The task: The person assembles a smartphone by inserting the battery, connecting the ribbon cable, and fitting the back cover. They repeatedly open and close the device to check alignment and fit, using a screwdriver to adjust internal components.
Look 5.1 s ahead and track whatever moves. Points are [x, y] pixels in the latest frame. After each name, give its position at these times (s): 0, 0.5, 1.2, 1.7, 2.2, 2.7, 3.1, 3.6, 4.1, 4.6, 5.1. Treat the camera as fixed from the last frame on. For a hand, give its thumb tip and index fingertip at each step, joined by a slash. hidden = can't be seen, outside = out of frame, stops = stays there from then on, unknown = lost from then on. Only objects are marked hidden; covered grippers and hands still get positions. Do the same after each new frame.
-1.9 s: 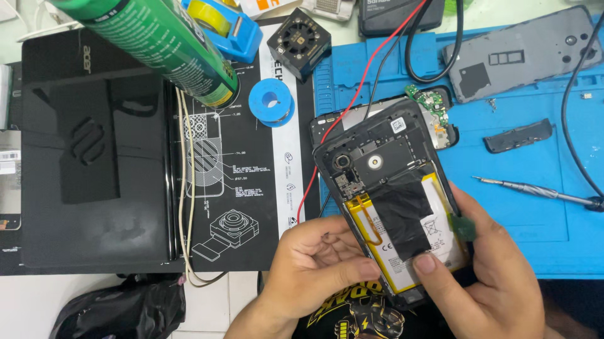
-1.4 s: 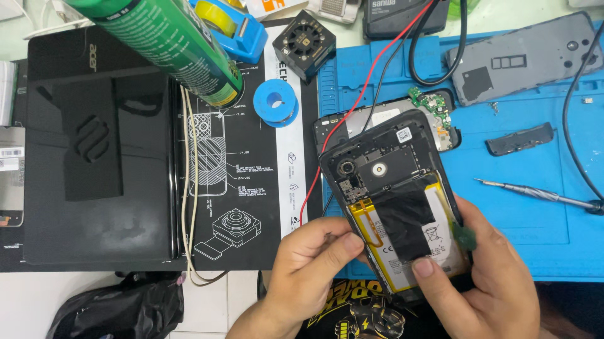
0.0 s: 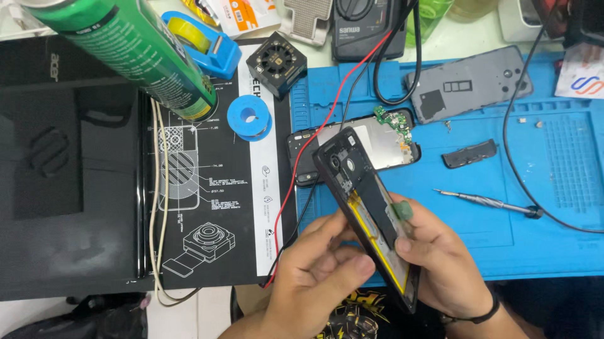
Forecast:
open smartphone with yellow-edged battery: [370, 215] [379, 207] [374, 231] [379, 229] [379, 231] [363, 229] [379, 193] [376, 180] [385, 176] stops
left hand: [365, 264]/[357, 202] [381, 265]/[371, 217] [402, 298]/[339, 185] [416, 294]/[349, 190] [414, 298]/[350, 192] [383, 271]/[339, 178] [362, 274]/[370, 246] [357, 264]/[365, 239] [366, 282]/[361, 229] [354, 284]/[351, 237] [368, 287]/[360, 232]
right hand: [400, 239]/[374, 198] [407, 237]/[390, 190] [417, 247]/[375, 219] [417, 262]/[341, 220] [417, 262]/[347, 228] [407, 288]/[358, 219] [386, 259]/[398, 187] [393, 290]/[412, 174] [392, 282]/[424, 179] [425, 287]/[417, 195] [409, 258]/[408, 206]

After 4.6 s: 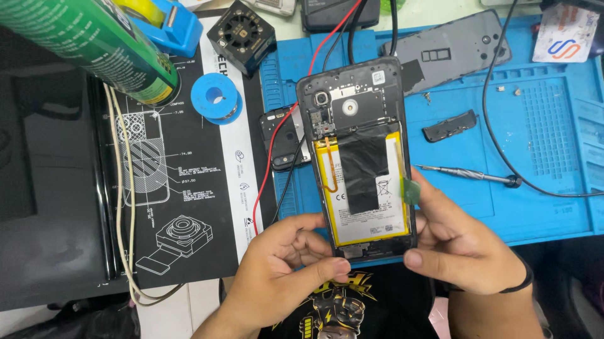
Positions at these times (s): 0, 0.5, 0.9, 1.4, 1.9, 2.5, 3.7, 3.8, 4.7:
open smartphone with yellow-edged battery: [359, 160] [362, 159] [359, 163] [358, 162] [336, 178] [341, 199] [388, 216] [392, 215] [390, 237]
left hand: [338, 266]/[333, 219] [352, 268]/[342, 214] [336, 232]/[347, 206] [340, 225]/[335, 180] [347, 211]/[342, 176] [339, 224]/[345, 187] [398, 253]/[384, 205] [403, 253]/[384, 203] [383, 280]/[349, 198]
right hand: [408, 263]/[397, 172] [391, 235]/[388, 183] [392, 237]/[384, 189] [410, 229]/[390, 211] [363, 272]/[394, 271] [353, 237]/[376, 249] [459, 197]/[444, 225] [465, 200]/[440, 217] [457, 206]/[427, 204]

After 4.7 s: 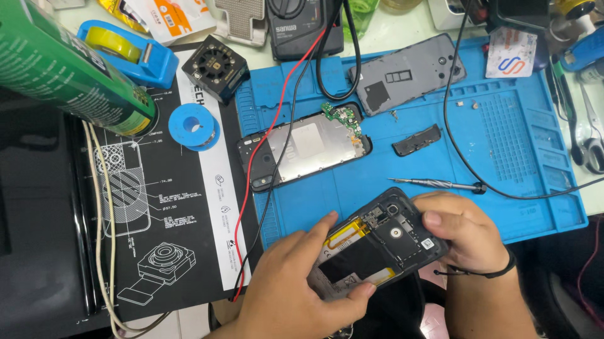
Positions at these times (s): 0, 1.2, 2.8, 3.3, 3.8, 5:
open smartphone with yellow-edged battery: [371, 250] [360, 254] [349, 235] stops
silver precision screwdriver: [438, 184] [438, 184] [438, 187] [447, 144] [438, 199] [417, 231]
left hand: [365, 294]/[328, 215] [335, 239]/[343, 222] unknown
right hand: [433, 215]/[405, 214] [373, 223]/[355, 213] [441, 198]/[439, 181] [446, 153]/[450, 139] [442, 214]/[434, 190] [430, 245]/[422, 223]

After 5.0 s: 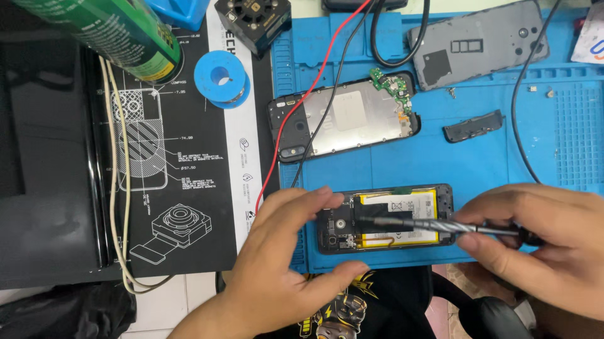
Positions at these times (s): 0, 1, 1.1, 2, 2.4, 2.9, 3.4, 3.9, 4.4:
silver precision screwdriver: [458, 227] hidden hidden hidden hidden [531, 114] [526, 116] [475, 190] [470, 181]
left hand: [359, 270]/[333, 194] [385, 293]/[351, 208] [386, 294]/[351, 208] [378, 293]/[351, 211] [372, 291]/[342, 210] [370, 302]/[335, 218] [365, 294]/[331, 222] [384, 210]/[361, 147] [356, 186]/[359, 129]
right hand: [465, 243]/[460, 218] [434, 242]/[384, 199] [421, 229]/[384, 192] [424, 225]/[408, 204] [400, 243]/[386, 220] [522, 123]/[543, 106] [514, 124]/[538, 111] [490, 202]/[509, 183] [473, 195]/[489, 174]

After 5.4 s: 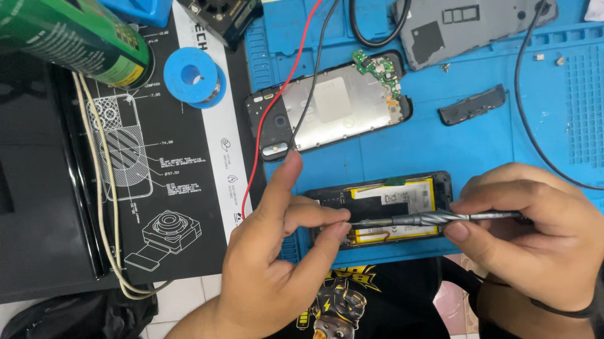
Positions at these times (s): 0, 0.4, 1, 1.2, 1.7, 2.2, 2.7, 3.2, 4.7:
silver precision screwdriver: [444, 218] [443, 227] [417, 223] [399, 218] [414, 213] [457, 214] [450, 231] [455, 234] [376, 220]
left hand: [341, 227]/[293, 152] [340, 243]/[307, 177] [347, 223]/[322, 148] [345, 217]/[319, 134] [343, 212]/[320, 135] [357, 263]/[325, 158] [344, 256]/[303, 174] [350, 265]/[319, 191] [355, 211]/[346, 139]
right hand: [452, 224]/[467, 200] [455, 226]/[457, 211] [446, 255]/[438, 225] [435, 245]/[416, 220] [434, 226]/[434, 205] [483, 212]/[478, 195] [471, 242]/[476, 212] [481, 232]/[473, 221] [416, 254]/[404, 231]

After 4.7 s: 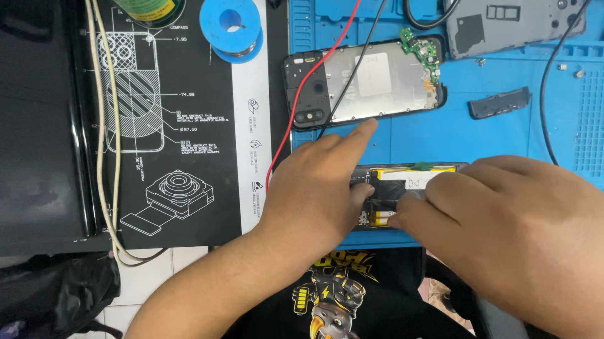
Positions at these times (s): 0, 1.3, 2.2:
left hand: [367, 196]/[371, 121] [359, 189]/[369, 124] [358, 193]/[365, 132]
right hand: [428, 241]/[420, 218] [416, 233]/[434, 210] [429, 248]/[432, 236]

